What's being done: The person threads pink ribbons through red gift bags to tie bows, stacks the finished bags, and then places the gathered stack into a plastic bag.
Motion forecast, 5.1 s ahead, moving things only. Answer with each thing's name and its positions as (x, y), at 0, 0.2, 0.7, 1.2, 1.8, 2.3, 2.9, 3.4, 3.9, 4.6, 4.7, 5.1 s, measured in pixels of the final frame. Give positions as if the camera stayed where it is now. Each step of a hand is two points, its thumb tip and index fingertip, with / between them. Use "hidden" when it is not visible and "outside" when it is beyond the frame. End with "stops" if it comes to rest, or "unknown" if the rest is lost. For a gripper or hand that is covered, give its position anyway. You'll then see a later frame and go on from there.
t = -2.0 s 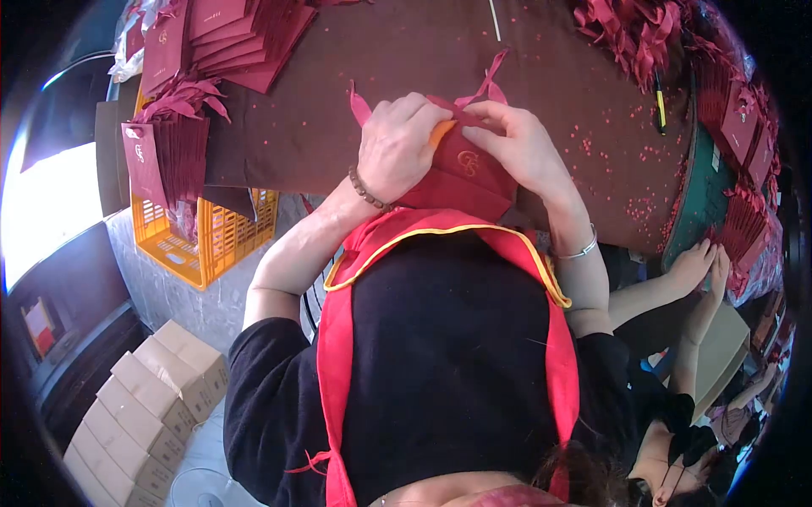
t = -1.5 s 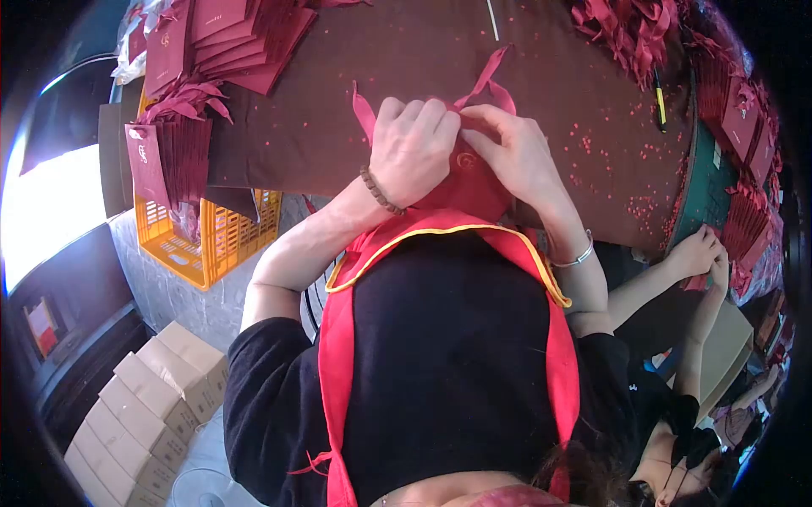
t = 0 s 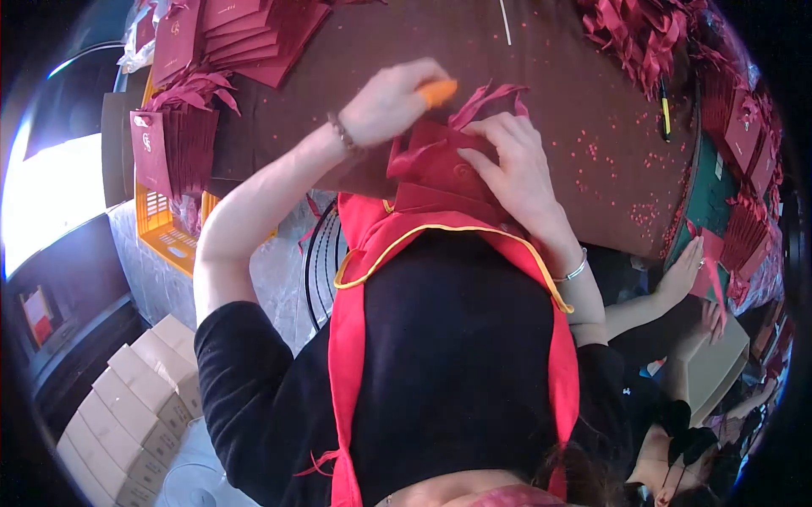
red gift bag: (444, 171) (454, 176) (457, 174) (465, 165) (449, 182) (451, 184) (456, 183) (463, 185) (467, 188) (462, 192) (460, 191) (423, 199)
pink ribbon handle: (409, 157) (396, 166) (400, 154) (356, 151) (408, 150) (387, 131) (391, 128) (383, 137) (382, 139) (380, 142) (369, 151) (396, 186)
left hand: (449, 89)/(447, 88) (435, 123)/(439, 121) (392, 100)/(377, 93) (294, 152)/(311, 148) (444, 155)/(432, 141) (462, 163)/(461, 149) (463, 153)/(465, 134) (461, 157)/(467, 151) (461, 163)/(462, 161) (461, 172)/(470, 158) (457, 173)/(465, 160) (446, 148)/(446, 142)
right hand: (465, 152)/(470, 136) (495, 166)/(503, 147) (505, 167)/(512, 149) (512, 153)/(526, 144) (488, 162)/(499, 145) (487, 159)/(489, 144) (488, 158)/(493, 141) (490, 160)/(491, 149) (490, 160)/(488, 151) (489, 158)/(485, 150) (485, 162)/(481, 152) (471, 177)/(469, 162)

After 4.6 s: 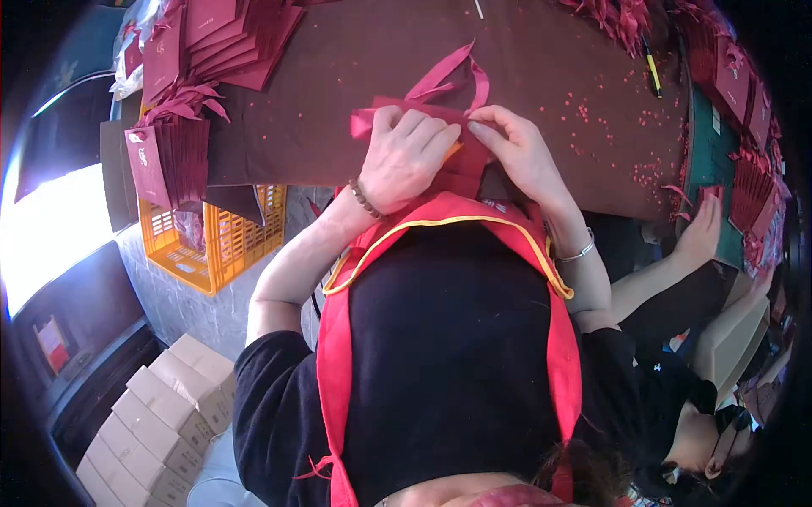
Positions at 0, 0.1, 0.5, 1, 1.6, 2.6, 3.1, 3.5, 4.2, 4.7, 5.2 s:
red gift bag: (450, 165) (448, 164) (410, 175) (411, 171) (408, 166) (420, 131) (433, 126) (443, 113) (270, 114) (358, 26) (401, 51)
pink ribbon handle: (360, 124) (352, 135) (382, 167) (367, 163) (404, 171) (442, 86) (478, 91) (493, 76) (261, 66) hidden hidden
small stack of red gift bags: hidden hidden hidden hidden hidden outside outside outside (409, 18) (433, 57) (463, 80)
left hand: (446, 145)/(453, 129) (442, 146)/(449, 132) (427, 121)/(428, 118) (434, 132)/(433, 141) (427, 103)/(434, 98) (373, 9)/outside (407, 122)/(414, 93) (420, 95)/(432, 72) (225, 132)/(235, 102) (350, 47)/(349, 7) (349, 41)/(321, 18)
right hand: (473, 127)/(470, 121) (469, 131)/(465, 124) (456, 147)/(452, 132) (457, 146)/(455, 131) (458, 144)/(456, 126) (471, 138)/(482, 102) (480, 115)/(517, 70) (483, 91)/(493, 67) (392, 5)/outside (422, 19)/(424, 17) (457, 37)/(455, 22)

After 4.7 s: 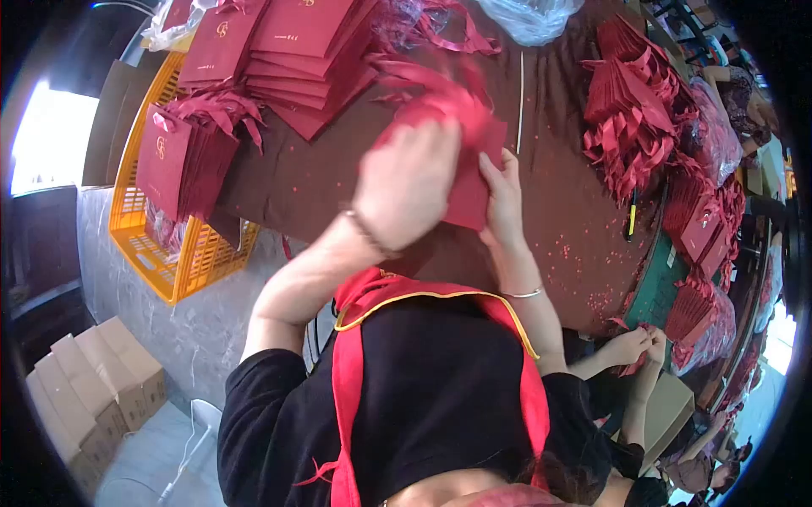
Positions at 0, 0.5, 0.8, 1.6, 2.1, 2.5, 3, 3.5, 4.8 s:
red gift bag: (438, 139) (461, 177) (469, 187) (406, 142) (312, 12) (319, 25) (327, 48) (336, 70) hidden
small stack of red gift bags: (472, 177) (488, 206) (473, 188) (408, 148) (316, 19) (323, 33) (333, 53) (342, 75) hidden
large stack of red gift bags: (311, 61) (311, 61) (311, 61) (311, 61) (311, 61) (311, 61) (311, 61) (327, 87) (543, 106)
left hand: (433, 166)/(447, 127) (426, 151)/(409, 112) (427, 165)/(418, 136) (373, 114)/(376, 83) outside (295, 11)/outside (304, 29)/(300, 16) (318, 53)/(306, 34) (502, 113)/(533, 52)
right hand: (488, 154)/(486, 147) (508, 182)/(507, 162) (513, 181)/(516, 155) (471, 111)/(484, 85) (365, 37)/(385, 39) (333, 10)/(382, 12) (333, 32)/(366, 19) (335, 99)/(379, 83) (461, 193)/(454, 176)

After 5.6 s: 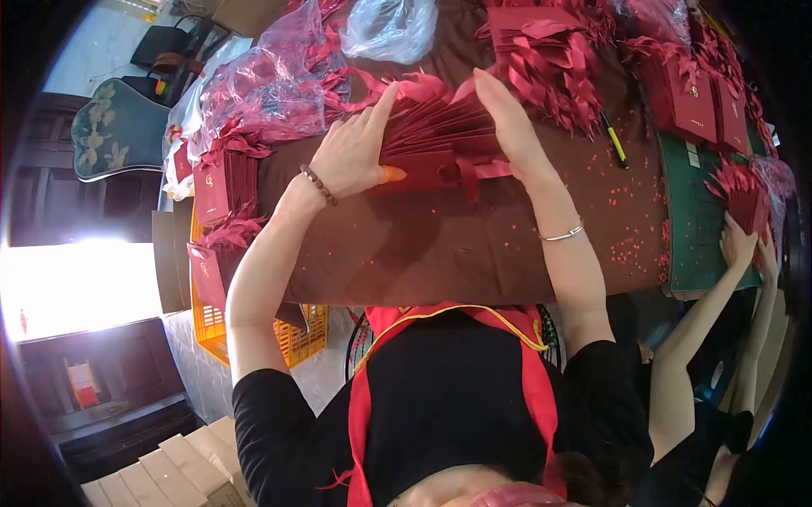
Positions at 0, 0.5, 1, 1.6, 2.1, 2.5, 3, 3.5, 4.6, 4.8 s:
large stack of red gift bags: (434, 139) (349, 146) (320, 160) (321, 165) (328, 191) (272, 197) (311, 174) (298, 176) (336, 167) (351, 164)
left hand: (395, 172)/(388, 82) (394, 177)/(371, 76) (391, 177)/(369, 80) (393, 169)/(372, 77) (394, 176)/(408, 112) (365, 199)/(304, 129) (383, 185)/(346, 122) (384, 182)/(350, 124) (386, 182)/(353, 117) (386, 179)/(354, 118)
right hand: (480, 81)/(475, 73) (424, 100)/(429, 86) (409, 91)/(410, 85) (406, 108)/(396, 94) (407, 177)/(404, 98) (401, 175)/(394, 109) (409, 181)/(424, 91) (447, 102)/(452, 87) (444, 152)/(427, 135) (463, 167)/(450, 158)

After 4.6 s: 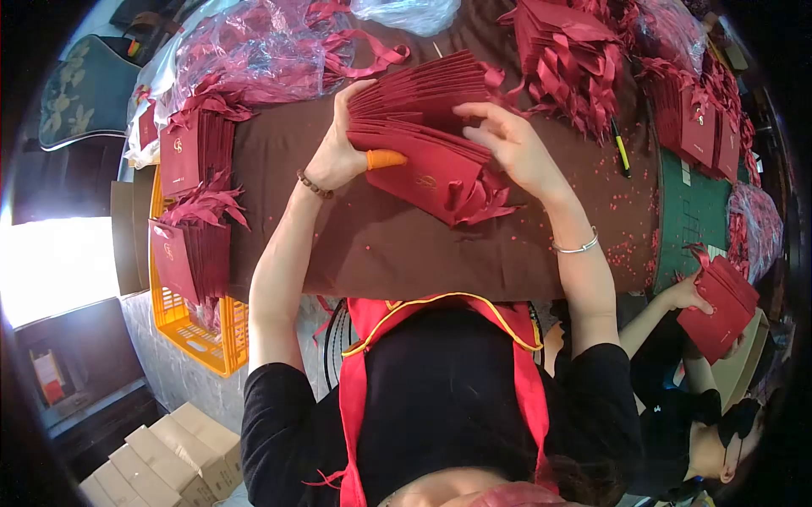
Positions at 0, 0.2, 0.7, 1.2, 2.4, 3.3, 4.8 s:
large stack of red gift bags: (425, 137) (425, 135) (424, 133) (426, 133) (406, 125) (418, 111) (432, 106)
left hand: (405, 160)/(374, 81) (404, 157)/(374, 82) (404, 158)/(372, 86) (406, 155)/(374, 88) (401, 152)/(352, 95) (339, 89)/(364, 86) (419, 102)/(419, 64)
right hand: (475, 136)/(457, 115) (486, 154)/(471, 142) (506, 174)/(503, 170) (535, 72)/(505, 37) (428, 139)/(442, 78) (432, 119)/(451, 82) (466, 133)/(460, 70)

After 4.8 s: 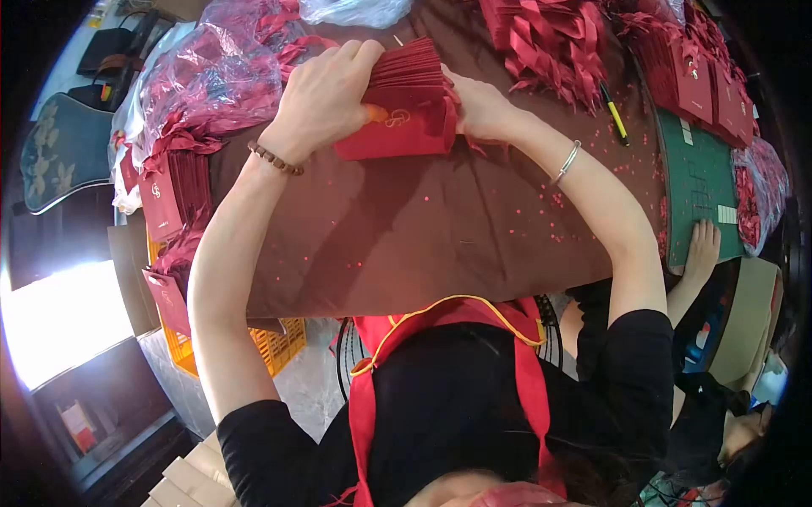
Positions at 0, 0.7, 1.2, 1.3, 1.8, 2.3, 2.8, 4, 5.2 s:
left hand: (381, 104)/(372, 62) (397, 123)/(384, 58) (386, 104)/(374, 79) (387, 106)/(378, 78) (380, 100)/(377, 78) (382, 103)/(377, 80) (377, 98)/(378, 80) (375, 105)/(378, 78) (387, 111)/(374, 78)
right hand: (442, 125)/(424, 57) (460, 114)/(460, 105) (461, 158)/(442, 96) (450, 154)/(440, 106) (440, 133)/(418, 91) (466, 115)/(467, 103) (494, 128)/(453, 72) (452, 152)/(436, 60) (454, 131)/(445, 98)

